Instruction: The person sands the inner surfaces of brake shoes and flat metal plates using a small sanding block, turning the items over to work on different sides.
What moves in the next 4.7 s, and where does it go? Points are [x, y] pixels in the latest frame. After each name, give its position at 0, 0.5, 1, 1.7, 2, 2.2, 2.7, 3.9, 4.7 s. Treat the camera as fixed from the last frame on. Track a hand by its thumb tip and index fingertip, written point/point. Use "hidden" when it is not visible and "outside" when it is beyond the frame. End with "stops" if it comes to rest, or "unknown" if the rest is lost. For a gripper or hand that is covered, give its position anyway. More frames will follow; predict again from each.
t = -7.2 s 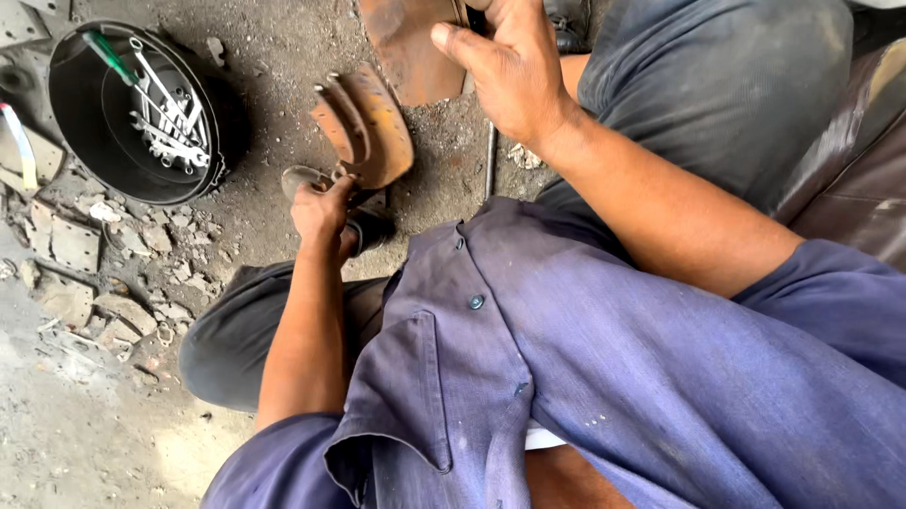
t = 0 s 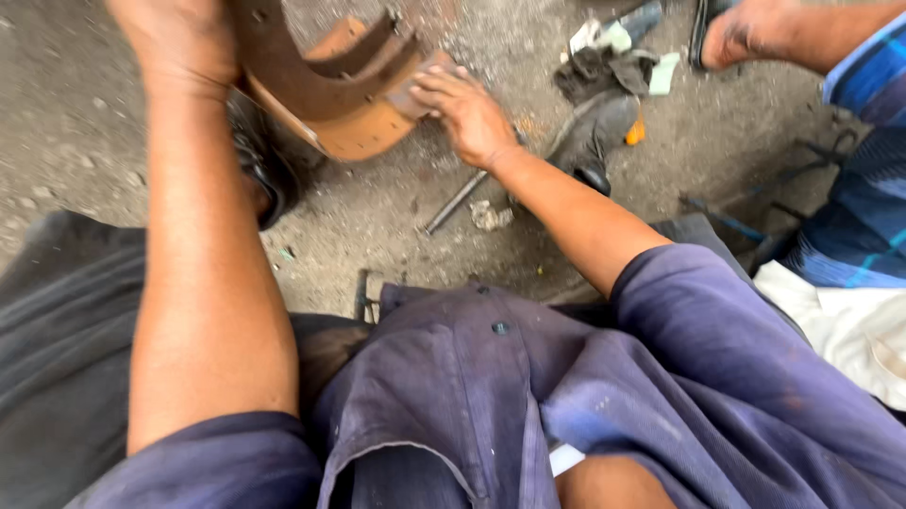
brown sanding pad: [422, 88] [412, 105] [417, 104] [417, 79] [386, 111] [397, 146] [466, 125] [471, 93] [401, 133]
orange rusty brake shoe: hidden hidden [349, 91] [309, 58] [309, 41] [320, 52] outside [428, 61] [355, 41]
right hand: [430, 110]/[407, 107] [414, 126]/[396, 114] [428, 123]/[420, 103] [446, 120]/[421, 76] [399, 125]/[398, 124] [431, 160]/[413, 132] [494, 127]/[487, 141] [492, 92]/[489, 73] [405, 167]/[398, 117]

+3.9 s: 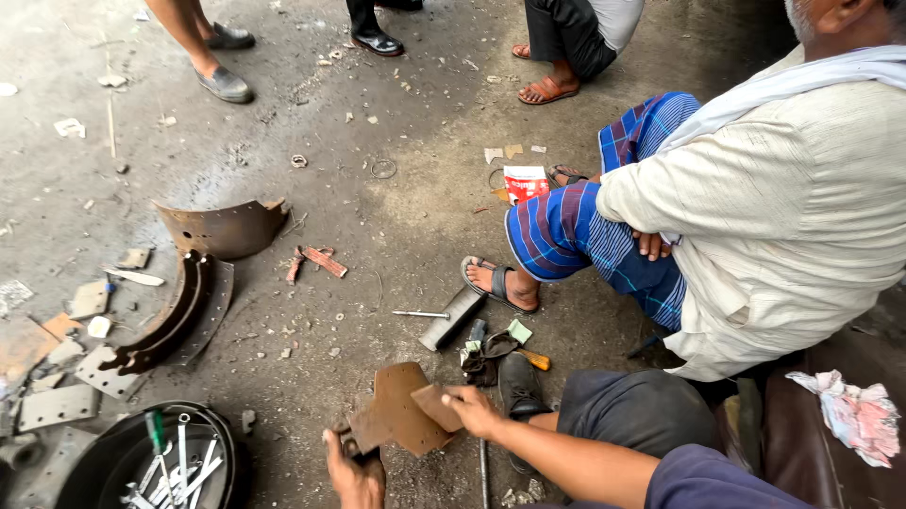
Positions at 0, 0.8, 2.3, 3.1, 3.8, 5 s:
brown sanding pad: [439, 406] [402, 455] [407, 360] [369, 408] [381, 422] [381, 386]
orange rusty brake shoe: [396, 413] [371, 435] [395, 410] [395, 391] [401, 394] [403, 369]
left hand: [323, 424]/[339, 417] [322, 466]/[326, 470] [357, 432]/[363, 450] [344, 411]/[348, 422] [348, 418]/[354, 432] [354, 394]/[351, 401]
right hand: [444, 396]/[443, 389] [416, 472]/[397, 449] [400, 368]/[398, 346] [380, 433]/[356, 407] [387, 460]/[361, 428] [388, 412]/[363, 383]

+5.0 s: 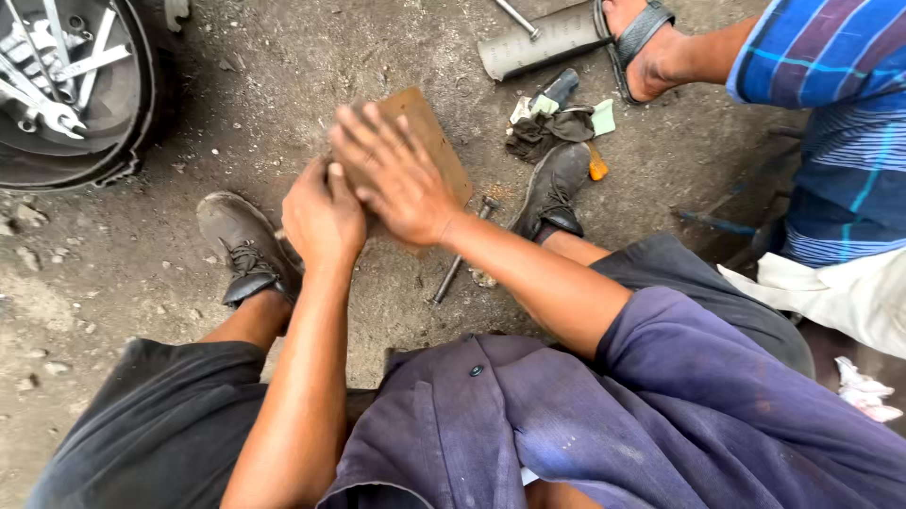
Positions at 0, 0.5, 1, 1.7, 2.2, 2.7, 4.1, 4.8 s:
brown sanding pad: [361, 146] [382, 186] [393, 159] [428, 156] [449, 152] [493, 162] [523, 199] [511, 181]
orange rusty brake shoe: [408, 148] [421, 148] [392, 152] [399, 152] [406, 141] [396, 120] outside [12, 427]
dark brown ribbed brake shoe: hidden hidden hidden hidden hidden hidden outside [218, 477]
left hand: [319, 151]/[309, 152] [332, 157]/[348, 176] [344, 164]/[354, 183] [344, 160]/[352, 174] [341, 149]/[341, 175] [401, 177]/[339, 141] outside [262, 345]/[272, 336]
right hand: [359, 186]/[335, 128] [394, 221]/[384, 156] [392, 169]/[379, 107] [421, 175]/[423, 117] [438, 154]/[447, 111] [503, 161]/[490, 135] [535, 196]/[518, 163] [520, 177]/[504, 147]

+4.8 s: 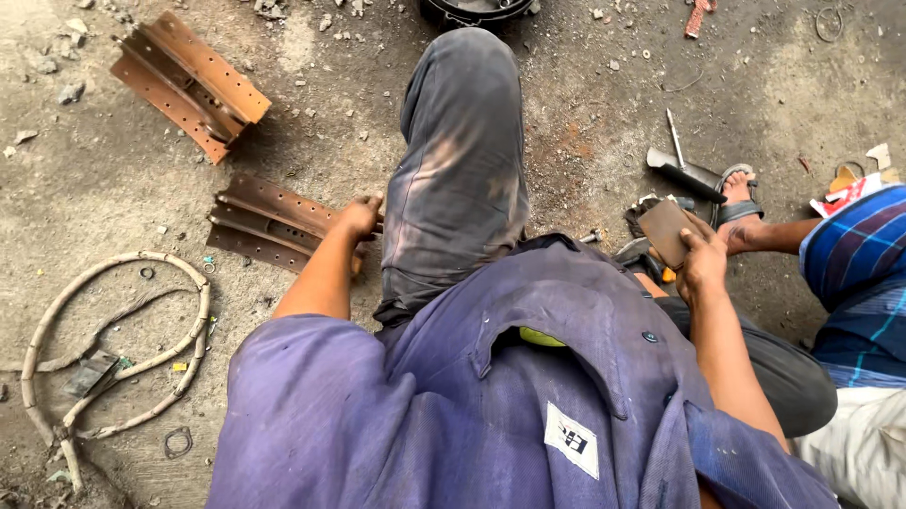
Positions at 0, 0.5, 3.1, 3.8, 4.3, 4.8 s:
brown sanding pad: [668, 232] [679, 220] [617, 209] [679, 147] [687, 158] hidden
dark brown ribbed brake shoe: [280, 226] [290, 222] hidden [612, 120] [607, 106] [607, 106]
left hand: [380, 196]/[376, 204] [371, 234]/[362, 213] outside [545, 191]/[514, 152] [568, 50]/outside [561, 75]/[557, 10]
right hand: [682, 230]/[681, 210] [694, 221]/[692, 199] [626, 214]/[618, 204] [688, 149]/[679, 137] [692, 156]/[686, 159] unknown

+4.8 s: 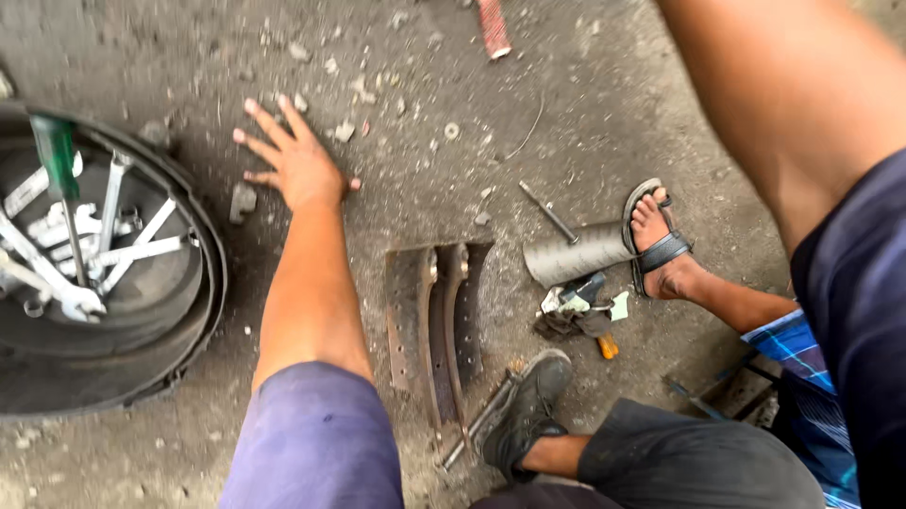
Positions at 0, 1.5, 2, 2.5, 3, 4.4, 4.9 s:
brown sanding pad: hidden hidden [522, 213] [496, 326] [485, 389] [505, 399] [496, 400]
dark brown ribbed brake shoe: [436, 325] [436, 325] [436, 325] [436, 325] [436, 325] [432, 222] [424, 200]
curved brown brake shoe: hidden hidden [604, 307] outside stops
left hand: [360, 186]/[279, 103] [345, 192]/[257, 123] [292, 163]/[244, 129] [389, 347]/[367, 325] [469, 398]/[459, 387] [458, 331]/[394, 311] [413, 307]/[359, 286]

